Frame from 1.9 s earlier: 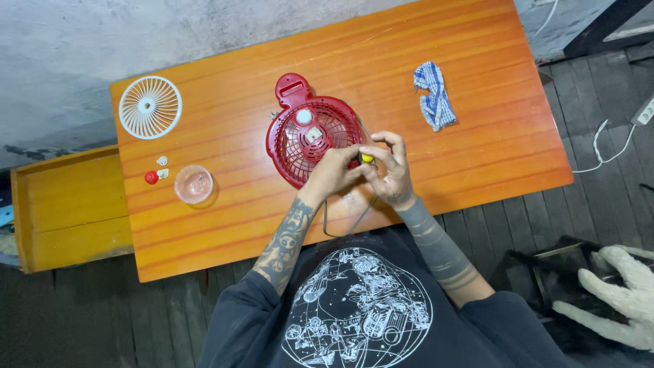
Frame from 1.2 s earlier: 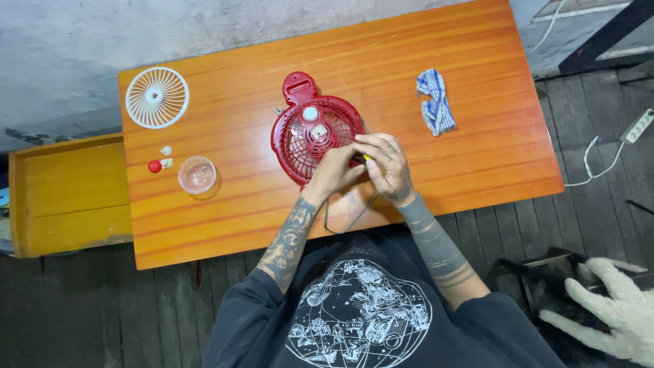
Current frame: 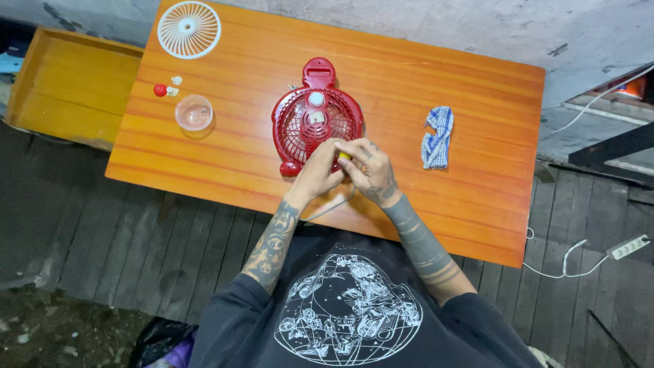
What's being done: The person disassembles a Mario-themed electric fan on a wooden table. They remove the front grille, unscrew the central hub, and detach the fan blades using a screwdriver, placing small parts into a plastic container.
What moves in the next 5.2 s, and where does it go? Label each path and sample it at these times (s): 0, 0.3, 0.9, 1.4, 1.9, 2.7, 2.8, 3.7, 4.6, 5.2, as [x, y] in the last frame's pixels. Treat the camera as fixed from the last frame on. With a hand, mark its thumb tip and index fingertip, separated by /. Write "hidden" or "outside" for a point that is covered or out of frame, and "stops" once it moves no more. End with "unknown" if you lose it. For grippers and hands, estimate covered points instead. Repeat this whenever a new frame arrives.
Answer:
yellow and black screwdriver: [343, 156] [333, 156] [332, 161] [331, 160] [326, 158] [322, 152] [322, 154] [333, 157] [329, 153] [335, 153]
left hand: [347, 170]/[345, 149] [336, 167]/[338, 153] [335, 171]/[336, 160] [332, 171]/[329, 149] [332, 161]/[327, 153] [328, 164]/[325, 146] [320, 170]/[325, 151] [334, 166]/[326, 153] [329, 165]/[327, 146] [332, 165]/[334, 148]
right hand: [343, 161]/[339, 147] [338, 164]/[329, 146] [338, 162]/[327, 148] [332, 164]/[327, 151] [321, 164]/[318, 146] [321, 160]/[321, 141] [326, 157]/[320, 145] [326, 164]/[327, 148] [333, 155]/[327, 141] [334, 158]/[334, 143]

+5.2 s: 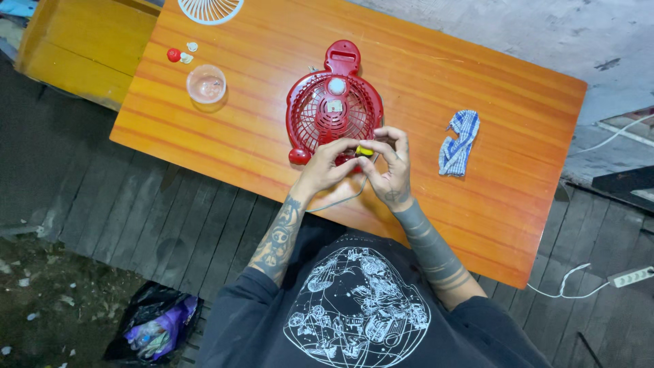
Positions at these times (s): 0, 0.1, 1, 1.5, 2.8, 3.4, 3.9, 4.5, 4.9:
yellow and black screwdriver: [362, 151] [365, 155] [384, 162] [386, 166] [381, 172] [380, 167] [378, 172] [374, 172] [385, 164]
left hand: [356, 162]/[360, 144] [360, 162]/[362, 146] [378, 173]/[388, 155] [378, 179]/[385, 153] [369, 184]/[380, 160] [373, 177]/[386, 152] [375, 181]/[377, 165] [370, 184]/[373, 164] [369, 179]/[387, 149]
right hand: [362, 157]/[365, 142] [361, 158]/[364, 144] [392, 166]/[392, 150] [381, 175]/[389, 157] [382, 181]/[380, 159] [376, 173]/[381, 157] [364, 176]/[381, 160] [357, 182]/[381, 155] [381, 181]/[379, 165]

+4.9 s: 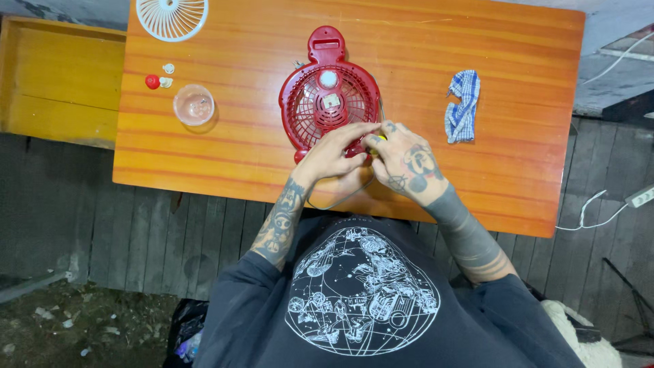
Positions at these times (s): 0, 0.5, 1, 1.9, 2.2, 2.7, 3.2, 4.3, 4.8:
yellow and black screwdriver: [376, 141] [368, 152] [394, 125] [376, 90] [359, 91] [340, 103] [327, 116] [315, 119] [320, 120]
left hand: [364, 160]/[375, 126] [370, 163]/[368, 145] [335, 141]/[335, 130] [323, 149]/[326, 145] [324, 150]/[325, 147] [327, 150]/[330, 150] [320, 146]/[326, 149] [321, 145]/[323, 148] [326, 141]/[324, 131]
right hand: [375, 159]/[369, 143] [353, 162]/[371, 135] [397, 129]/[402, 116] [377, 96]/[382, 81] [361, 98]/[364, 83] [337, 109]/[341, 96] [319, 123]/[328, 106] [332, 134]/[318, 134] [328, 127]/[303, 117]

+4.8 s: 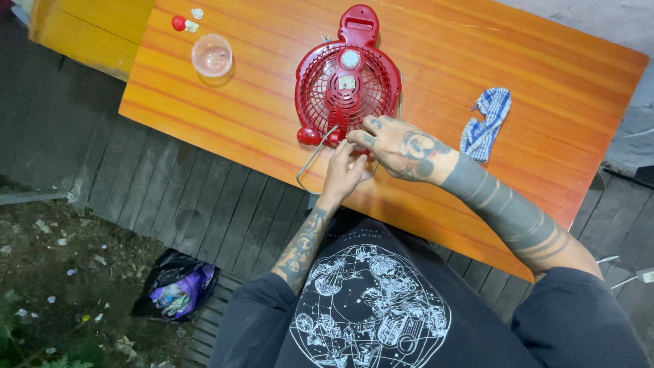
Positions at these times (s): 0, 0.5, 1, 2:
yellow and black screwdriver: [366, 143] [370, 142] [372, 145] [377, 150]
right hand: [374, 155]/[350, 138] [358, 161]/[370, 126] [374, 160]/[368, 153] [382, 164]/[371, 156]

